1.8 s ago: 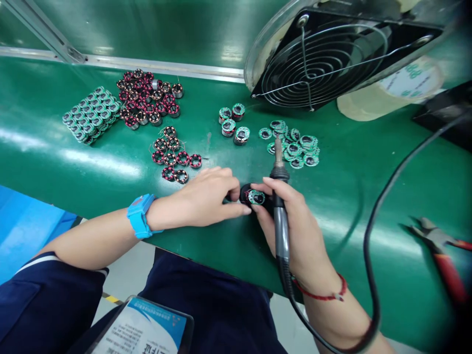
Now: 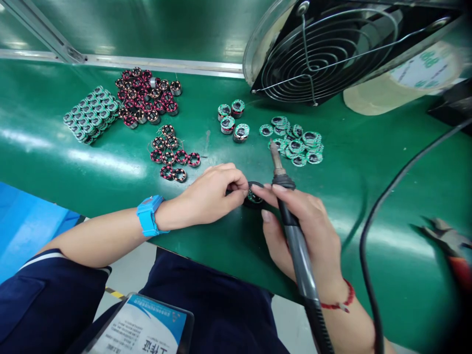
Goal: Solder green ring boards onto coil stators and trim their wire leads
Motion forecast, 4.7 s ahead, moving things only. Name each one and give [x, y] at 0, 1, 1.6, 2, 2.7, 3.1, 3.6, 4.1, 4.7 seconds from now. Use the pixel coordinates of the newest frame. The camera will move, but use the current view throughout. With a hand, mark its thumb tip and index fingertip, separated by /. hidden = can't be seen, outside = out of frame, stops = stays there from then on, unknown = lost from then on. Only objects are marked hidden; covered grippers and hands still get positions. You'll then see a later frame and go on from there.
soldering iron: [294, 236] [357, 241] hidden hidden [295, 211] [310, 214] [307, 223] [288, 209] [321, 217]
coil stator with green ring board: [254, 196] [255, 195] [254, 194] [255, 195] [259, 198] [259, 192] [262, 201] [257, 197] [233, 142]
left hand: [243, 190]/[242, 198] [238, 189]/[240, 197] [239, 189]/[239, 196] [238, 190]/[240, 196] [254, 204]/[258, 191] [255, 197]/[247, 193] [263, 194]/[277, 190] [259, 196]/[270, 192] [200, 130]/[204, 115]
right hand: [262, 212]/[264, 182] [300, 218]/[316, 193] unknown

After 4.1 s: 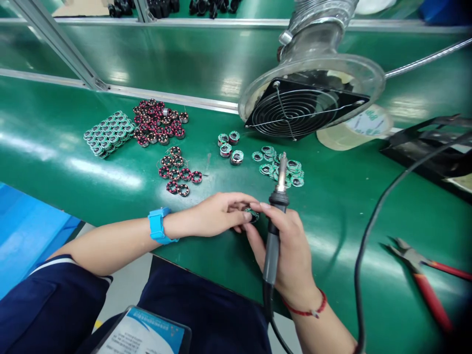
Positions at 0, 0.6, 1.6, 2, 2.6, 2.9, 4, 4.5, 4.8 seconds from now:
soldering iron: [275, 224] [300, 232] [298, 227] [290, 224] [292, 225] [296, 224] [282, 224] [290, 221] [267, 219]
coil stator with green ring board: [251, 213] [232, 165] stops
red coil stator: [196, 177] hidden [265, 211] [262, 210] [266, 215] [270, 217] [259, 216] [263, 212] [249, 213]
left hand: [252, 212]/[261, 209] [205, 154]/[209, 143] [269, 224]/[266, 212] [262, 220]/[256, 212] [253, 204]/[249, 213] [267, 208]/[254, 207] [251, 185]/[240, 194] [246, 185]/[237, 191] [243, 174]/[235, 181]
right hand: [247, 222]/[254, 202] [265, 227]/[279, 204] [263, 225]/[278, 203] [261, 221]/[271, 201] [259, 222]/[271, 203] [261, 223]/[276, 205] [255, 223]/[258, 205] [256, 219]/[273, 198] [247, 220]/[251, 200]

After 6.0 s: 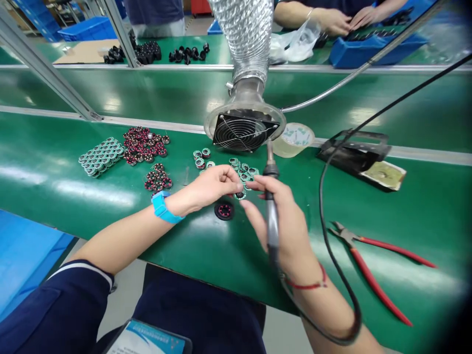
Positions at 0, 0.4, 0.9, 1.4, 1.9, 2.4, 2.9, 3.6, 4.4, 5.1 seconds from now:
soldering iron: [271, 202] [257, 207] [249, 218] [239, 216] [243, 215] [243, 212] [268, 220] [261, 227] [268, 218] [241, 220]
green ring board: [240, 195] [237, 202] [227, 212] stops
left hand: [243, 186]/[238, 185] [227, 207]/[231, 196] [222, 217]/[225, 211] [215, 207]/[216, 211] [222, 208]/[223, 211] [221, 207]/[222, 210] [217, 207]/[218, 211] [218, 206]/[218, 210] [217, 207]/[217, 211] [220, 211]/[220, 213]
right hand: [245, 199]/[253, 176] [236, 211]/[239, 188] [230, 220]/[235, 196] [227, 219]/[222, 199] [225, 218]/[230, 193] [228, 212]/[227, 194] [254, 216]/[258, 199] [258, 226]/[260, 217] [250, 217]/[262, 195] [227, 219]/[226, 194]

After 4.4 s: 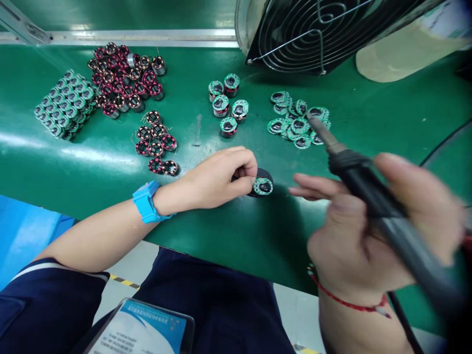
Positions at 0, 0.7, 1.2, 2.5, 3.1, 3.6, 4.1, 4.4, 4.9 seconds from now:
soldering iron: [380, 208] [300, 205] [299, 221] [370, 232] [370, 230] [362, 226] [289, 193] [293, 201] [294, 206]
left hand: [247, 178]/[248, 185] [253, 185]/[254, 189] [248, 183]/[253, 188] [243, 180]/[243, 187] [243, 180]/[243, 187] [242, 180]/[243, 185] [241, 189]/[244, 183] [243, 184]/[243, 190] [251, 174]/[250, 175]
right hand: [317, 198]/[378, 160] [264, 196]/[278, 159] [271, 199]/[271, 172] [357, 237]/[373, 205] [346, 224]/[319, 206] [299, 200]/[334, 163] [255, 195]/[265, 160] [257, 195]/[271, 159] [262, 195]/[271, 160]

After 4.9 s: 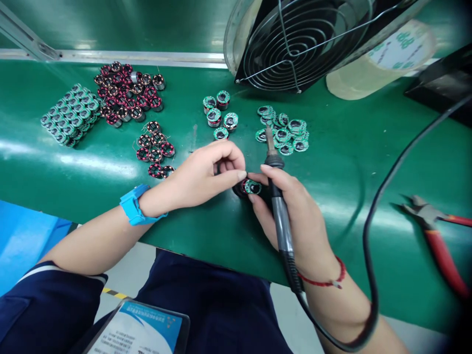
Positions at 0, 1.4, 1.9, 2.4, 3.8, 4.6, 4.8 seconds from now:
soldering iron: [279, 205] [341, 221] [339, 220] [352, 212] [304, 205] [317, 216] [298, 202]
red coil stator: [246, 187] [251, 188] [251, 188] [251, 188] [253, 184] [263, 195] [259, 192]
green ring board: [253, 187] [252, 186] [253, 185] [253, 185] [269, 188] [268, 198] [260, 191]
left hand: [242, 177]/[241, 178] [236, 183]/[238, 191] [235, 181]/[237, 190] [235, 183]/[238, 189] [255, 184]/[248, 179] [264, 182]/[276, 183] [261, 181]/[274, 186]
right hand: [252, 196]/[258, 165] [338, 217]/[324, 195] [339, 215]/[311, 202] [308, 203]/[335, 173] [263, 198]/[281, 173] [262, 207]/[283, 192] [256, 200]/[267, 180]

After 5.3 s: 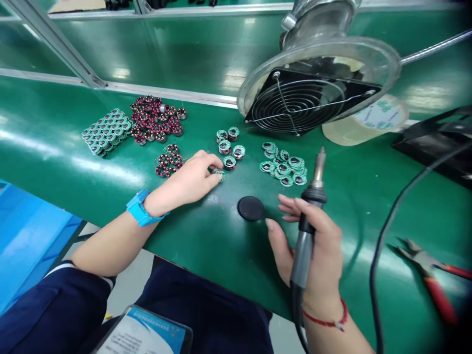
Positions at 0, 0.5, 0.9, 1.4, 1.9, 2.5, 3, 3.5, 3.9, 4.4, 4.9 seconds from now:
soldering iron: [308, 226] [325, 233] [335, 238] [373, 170] [379, 176] [379, 176] [377, 181] [390, 179] [401, 187] [412, 182] hidden
bunch of green-topped stators: [230, 144] [236, 149] [239, 143] [247, 141] [251, 141] [245, 150] [241, 153] [233, 143] [216, 60] [235, 50] [215, 63]
left hand: [221, 175]/[223, 169] [242, 171]/[245, 134] [249, 155]/[241, 134] [252, 154]/[248, 145] [244, 156]/[252, 137] [251, 160]/[248, 142] [245, 170]/[245, 145] [240, 156]/[235, 146] [224, 75]/[214, 72] [236, 64]/[230, 44] [172, 190]/[164, 150]
right hand: [264, 224]/[285, 198] [278, 225]/[305, 200] [292, 228]/[308, 205] [342, 165]/[350, 144] [351, 171]/[354, 149] [352, 172]/[355, 148] [352, 172]/[354, 149] [357, 172]/[365, 147] [364, 174]/[375, 149] [385, 162]/[385, 143] unknown

